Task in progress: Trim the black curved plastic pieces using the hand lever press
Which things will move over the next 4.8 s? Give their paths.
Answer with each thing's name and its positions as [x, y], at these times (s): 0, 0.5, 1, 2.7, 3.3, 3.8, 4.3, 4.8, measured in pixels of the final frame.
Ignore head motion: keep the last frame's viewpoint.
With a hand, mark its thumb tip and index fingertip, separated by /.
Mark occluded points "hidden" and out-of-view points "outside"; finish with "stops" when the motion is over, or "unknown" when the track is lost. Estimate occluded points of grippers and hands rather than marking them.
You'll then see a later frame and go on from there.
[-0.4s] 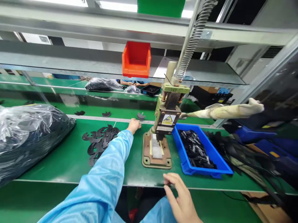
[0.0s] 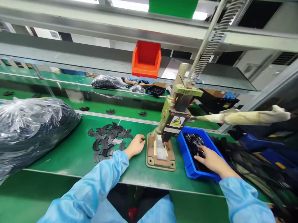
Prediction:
press lever with taped handle: [242, 117] [242, 117] [242, 117] [199, 144] [202, 147] stops
black curved plastic piece: hidden hidden hidden hidden [125, 131] [139, 134] [155, 141] [156, 144]
right hand: [195, 156]/[196, 150] [190, 155]/[194, 155] [182, 175]/[180, 168] [208, 170]/[209, 177] [207, 173]/[205, 177] [208, 175]/[206, 178] stops

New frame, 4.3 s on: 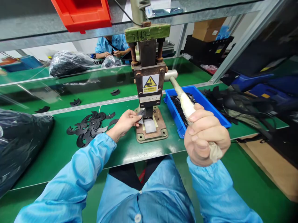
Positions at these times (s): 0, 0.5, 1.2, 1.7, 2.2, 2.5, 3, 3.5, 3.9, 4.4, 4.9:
press lever with taped handle: [187, 105] [186, 107] [188, 105] [192, 104] [190, 105] [190, 106] [189, 105] [188, 105] [188, 106] [189, 100] [228, 42]
thin black plastic strip: hidden hidden [146, 119] [146, 119] [146, 119] [146, 119] [146, 119] [146, 119] [146, 119] [146, 119] [132, 127]
black curved plastic piece: [141, 116] [144, 118] hidden hidden hidden hidden hidden hidden hidden hidden [128, 131]
black curved plastic piece: hidden hidden [106, 129] [113, 131] [132, 119] [139, 116] [140, 117] [141, 117] [141, 118] [142, 119] [126, 126]
left hand: [143, 115]/[137, 116] [149, 119]/[143, 117] [108, 133]/[112, 127] [112, 135]/[111, 133] [134, 121]/[127, 124] [142, 116]/[139, 118] [144, 116]/[140, 118] [146, 118]/[140, 118] [145, 119]/[142, 119] [145, 118]/[143, 119] [130, 124]/[127, 129]
right hand: [196, 140]/[196, 142] [198, 140]/[195, 142] [193, 139]/[197, 138] [195, 142]/[200, 138] [194, 137]/[201, 141] [196, 137]/[200, 141] [193, 137]/[200, 141] [196, 137]/[198, 141] [193, 137]/[196, 142] [197, 133]/[202, 132] [166, 109]/[178, 96]

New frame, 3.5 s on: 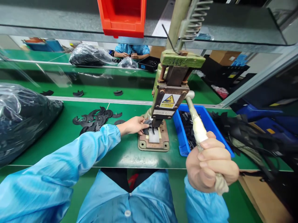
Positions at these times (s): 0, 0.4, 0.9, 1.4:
press lever with taped handle: [199, 129] [199, 129] [204, 126] [256, 90]
thin black plastic strip: [153, 129] [153, 129] [153, 129] [139, 134]
black curved plastic piece: [147, 125] [147, 125] [147, 127] [133, 131]
left hand: [151, 127]/[146, 126] [150, 128]/[147, 126] [151, 126]/[148, 127] [138, 131]/[132, 134]
right hand: [206, 166]/[204, 169] [202, 165]/[202, 169] [208, 164]/[213, 163] [179, 129]/[193, 120]

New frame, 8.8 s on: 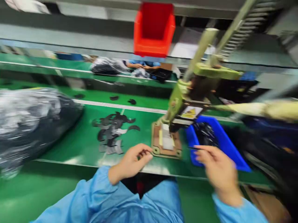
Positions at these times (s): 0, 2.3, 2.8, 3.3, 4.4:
press lever with taped handle: [258, 109] [220, 141] hidden hidden [221, 141]
black curved plastic piece: hidden [134, 119] [142, 116] [154, 126] [165, 134]
left hand: [153, 156]/[155, 152] [133, 121]/[136, 117] [140, 120]/[139, 119] [158, 130]/[153, 127] [172, 137]/[164, 133]
right hand: [192, 147]/[189, 145] [234, 174]/[232, 179] unknown

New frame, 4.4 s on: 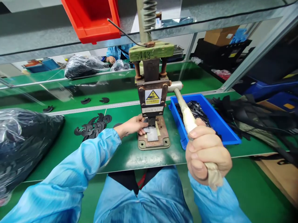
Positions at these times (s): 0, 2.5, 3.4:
black curved plastic piece: hidden [133, 118] [143, 125]
left hand: [152, 125]/[144, 124] [137, 121]/[135, 123] [148, 126]/[142, 126]

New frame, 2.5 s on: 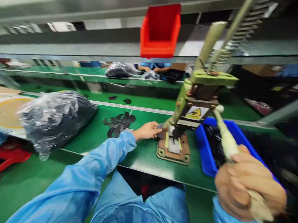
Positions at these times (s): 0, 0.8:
black curved plastic piece: [160, 127] [168, 137]
left hand: [164, 131]/[160, 132] [173, 139]/[167, 138]

